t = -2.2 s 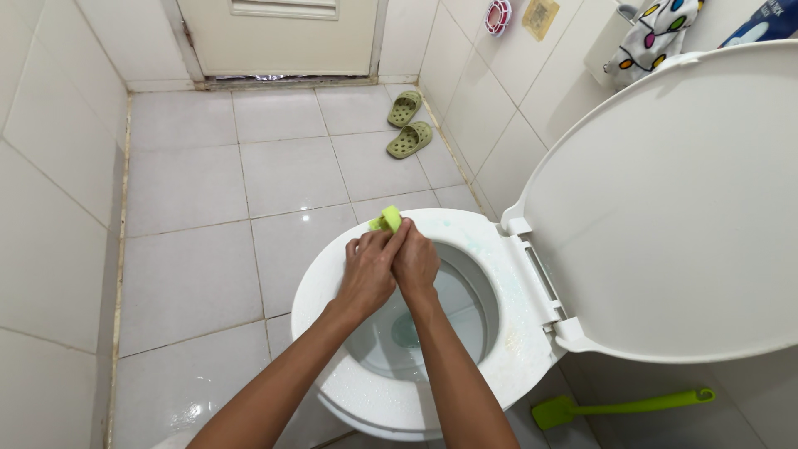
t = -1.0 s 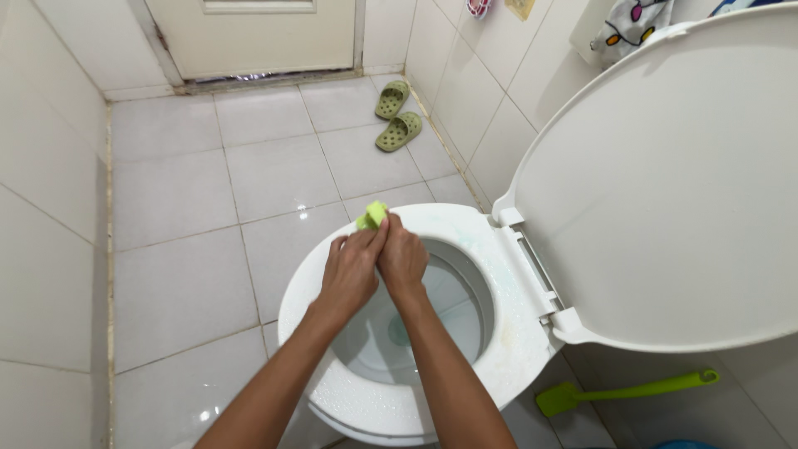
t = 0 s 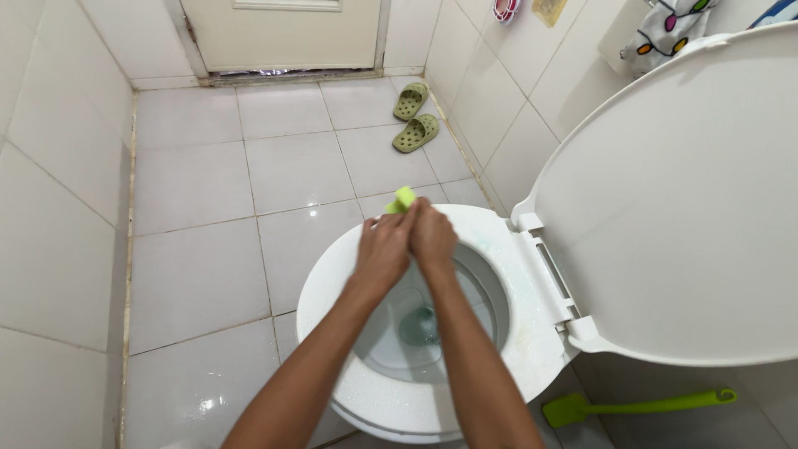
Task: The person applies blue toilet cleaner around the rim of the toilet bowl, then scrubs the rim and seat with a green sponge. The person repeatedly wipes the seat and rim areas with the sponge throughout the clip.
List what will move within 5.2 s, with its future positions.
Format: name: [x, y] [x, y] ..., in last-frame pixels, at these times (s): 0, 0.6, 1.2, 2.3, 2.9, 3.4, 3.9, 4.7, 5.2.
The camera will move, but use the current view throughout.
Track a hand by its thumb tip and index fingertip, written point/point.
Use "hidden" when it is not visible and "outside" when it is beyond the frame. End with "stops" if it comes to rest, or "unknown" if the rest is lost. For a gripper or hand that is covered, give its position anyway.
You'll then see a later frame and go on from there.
lime green scrubbing sponge with handle: [404, 201] [351, 221] [411, 197] [363, 220] [447, 194] [432, 202] [389, 216] [429, 196] [436, 198]
left hand: [396, 243]/[414, 203] [348, 269]/[360, 222] [414, 236]/[419, 195] [355, 269]/[373, 222] [427, 240]/[452, 200] [414, 250]/[435, 209] [370, 271]/[392, 226] [409, 238]/[432, 203] [416, 242]/[440, 205]
right hand: [411, 206]/[416, 209] [360, 226]/[363, 219] [419, 201]/[423, 204] [371, 227]/[374, 214] [447, 202]/[457, 199] [431, 210]/[441, 209] [392, 225]/[399, 212] [428, 203]/[438, 199] [436, 208]/[447, 201]

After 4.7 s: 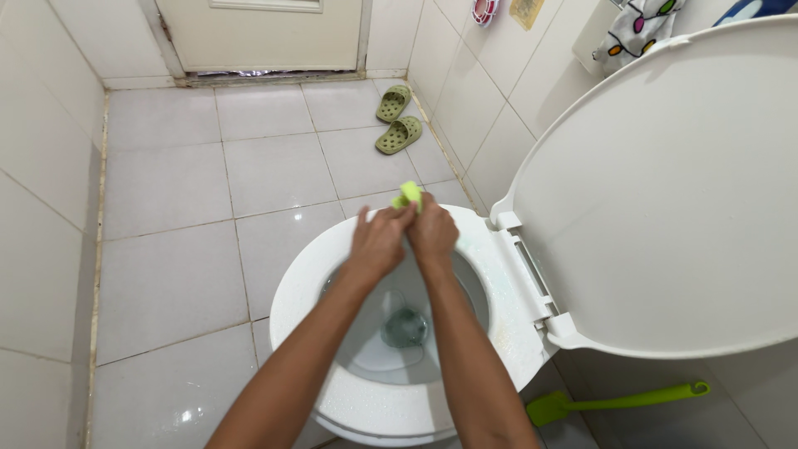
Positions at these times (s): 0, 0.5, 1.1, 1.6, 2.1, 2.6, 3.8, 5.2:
lime green scrubbing sponge with handle: [410, 197] [418, 200] [461, 206] [455, 205] [433, 192] [450, 223] [463, 206] [477, 192]
left hand: [391, 240]/[414, 204] [398, 244]/[422, 206] [419, 248]/[442, 210] [394, 261]/[416, 234] [392, 263]/[414, 236] [399, 265]/[420, 243] [453, 256]/[478, 210] [459, 221]/[485, 195]
right hand: [410, 204]/[420, 200] [418, 209]/[429, 202] [447, 216]/[467, 215] [439, 220]/[462, 210] [421, 206]/[443, 196] [433, 235]/[457, 222] [464, 215]/[473, 216] [479, 205]/[485, 207]

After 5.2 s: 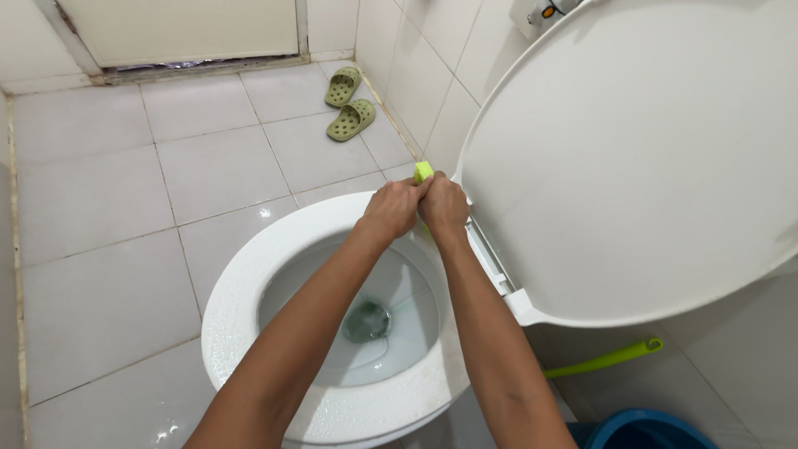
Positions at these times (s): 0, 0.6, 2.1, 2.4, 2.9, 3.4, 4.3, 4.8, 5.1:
lime green scrubbing sponge with handle: [424, 173] [434, 216] [424, 182] [434, 211] [421, 185] [402, 175] [367, 182] [428, 175] [407, 173]
left hand: [408, 205]/[432, 175] [415, 257]/[442, 219] [407, 226]/[432, 186] [416, 262]/[442, 214] [403, 228]/[431, 187] [386, 211]/[411, 177] [344, 227]/[377, 185] [408, 210]/[437, 177] [385, 204]/[416, 178]
right hand: [427, 187]/[434, 188] [434, 230]/[446, 229] [422, 195]/[435, 198] [435, 224]/[446, 226] [420, 197]/[433, 201] [401, 186]/[412, 186] [364, 193]/[378, 196] [425, 186]/[436, 190] [405, 188]/[417, 186]

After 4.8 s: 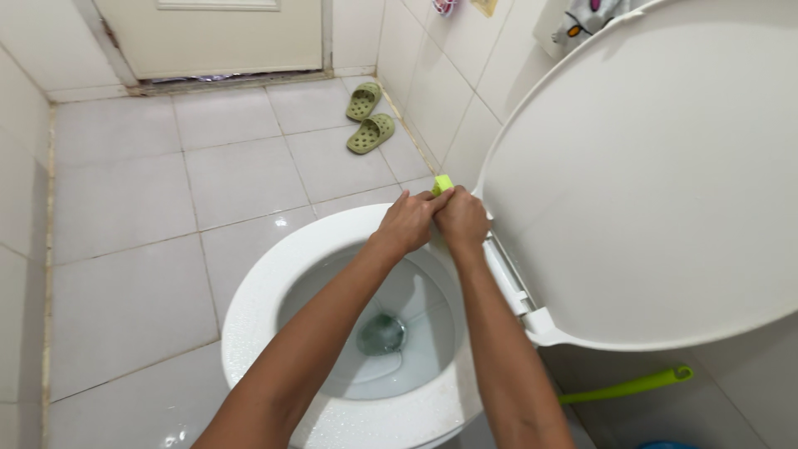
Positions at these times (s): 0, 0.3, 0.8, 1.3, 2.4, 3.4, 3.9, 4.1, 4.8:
lime green scrubbing sponge with handle: [443, 186] [421, 184] [362, 190] [388, 204] [460, 238] [467, 231] [474, 240] [491, 268] [510, 292]
left hand: [422, 221]/[452, 188] [399, 214]/[431, 188] [340, 226]/[373, 191] [366, 249]/[400, 209] [435, 286]/[471, 243] [431, 275]/[468, 234] [438, 282]/[479, 247] [452, 311]/[496, 274] [470, 338]/[518, 299]
right hand: [440, 197]/[450, 201] [419, 199]/[431, 196] [361, 202]/[373, 200] [384, 217]/[399, 216] [460, 251]/[471, 246] [466, 236]/[475, 236] [473, 251]/[483, 246] [491, 279]/[503, 268] [508, 310]/[524, 289]

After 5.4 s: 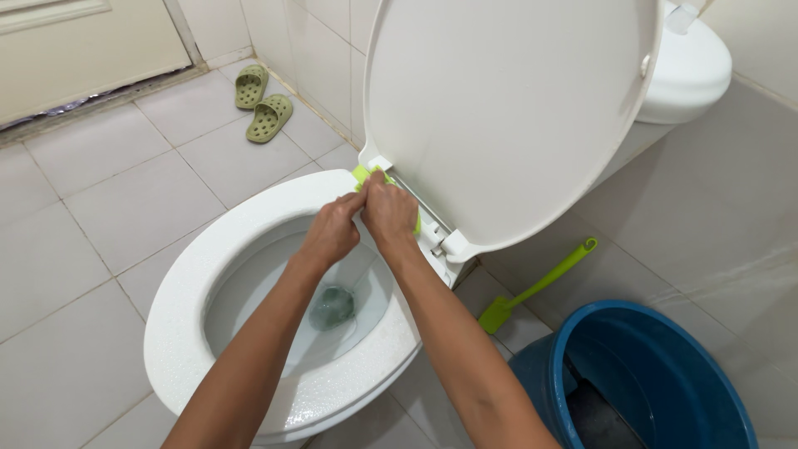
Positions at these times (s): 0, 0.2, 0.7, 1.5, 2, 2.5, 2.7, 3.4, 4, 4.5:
lime green scrubbing sponge with handle: [369, 177] [366, 176] [396, 237] [353, 197] [341, 189] [317, 206] [326, 200] [386, 221] [323, 197] [357, 199]
left hand: [344, 222]/[370, 184] [344, 224]/[368, 180] [376, 282]/[407, 240] [338, 243]/[363, 197] [317, 231]/[351, 186] [281, 229]/[307, 187] [277, 237]/[302, 194] [343, 269]/[360, 218] [303, 245]/[298, 210] [317, 244]/[326, 203]
right hand: [371, 188]/[379, 185] [368, 187]/[376, 181] [401, 251]/[407, 235] [363, 209]/[366, 199] [337, 212]/[353, 192] [319, 221]/[314, 194] [318, 223]/[309, 196] [373, 233]/[373, 214] [307, 217]/[298, 201] [338, 214]/[334, 194]

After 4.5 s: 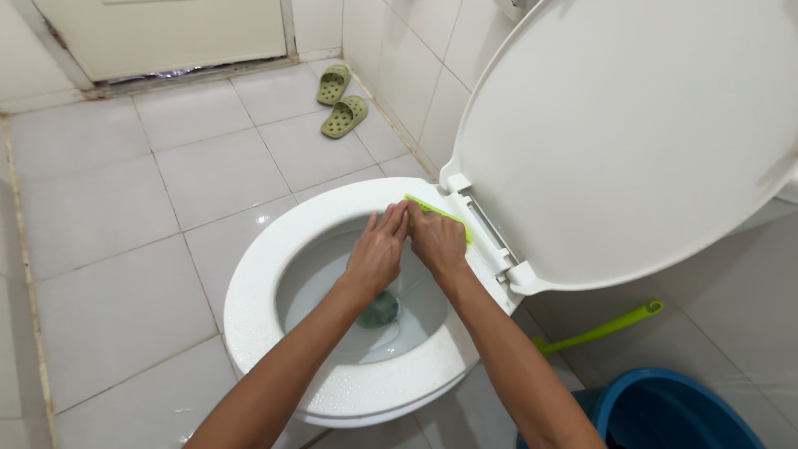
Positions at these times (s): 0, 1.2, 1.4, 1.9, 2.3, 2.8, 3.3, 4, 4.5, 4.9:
lime green scrubbing sponge with handle: [434, 212] [407, 191] [430, 196] [431, 218] [416, 189] [437, 219] [429, 209] [429, 195] [428, 193] [421, 212]
left hand: [387, 247]/[405, 210] [366, 242]/[383, 204] [369, 246]/[391, 213] [407, 274]/[429, 238] [396, 272]/[417, 244] [407, 279]/[433, 259] [401, 280]/[424, 263] [387, 276]/[414, 244] [387, 259]/[408, 243] [387, 260]/[407, 245]
right hand: [412, 222]/[412, 203] [394, 210]/[414, 189] [418, 215]/[441, 199] [428, 231]/[443, 211] [407, 208]/[427, 189] [431, 235]/[447, 215] [421, 225]/[440, 207] [416, 213]/[436, 194] [413, 209]/[437, 195] [420, 231]/[421, 200]

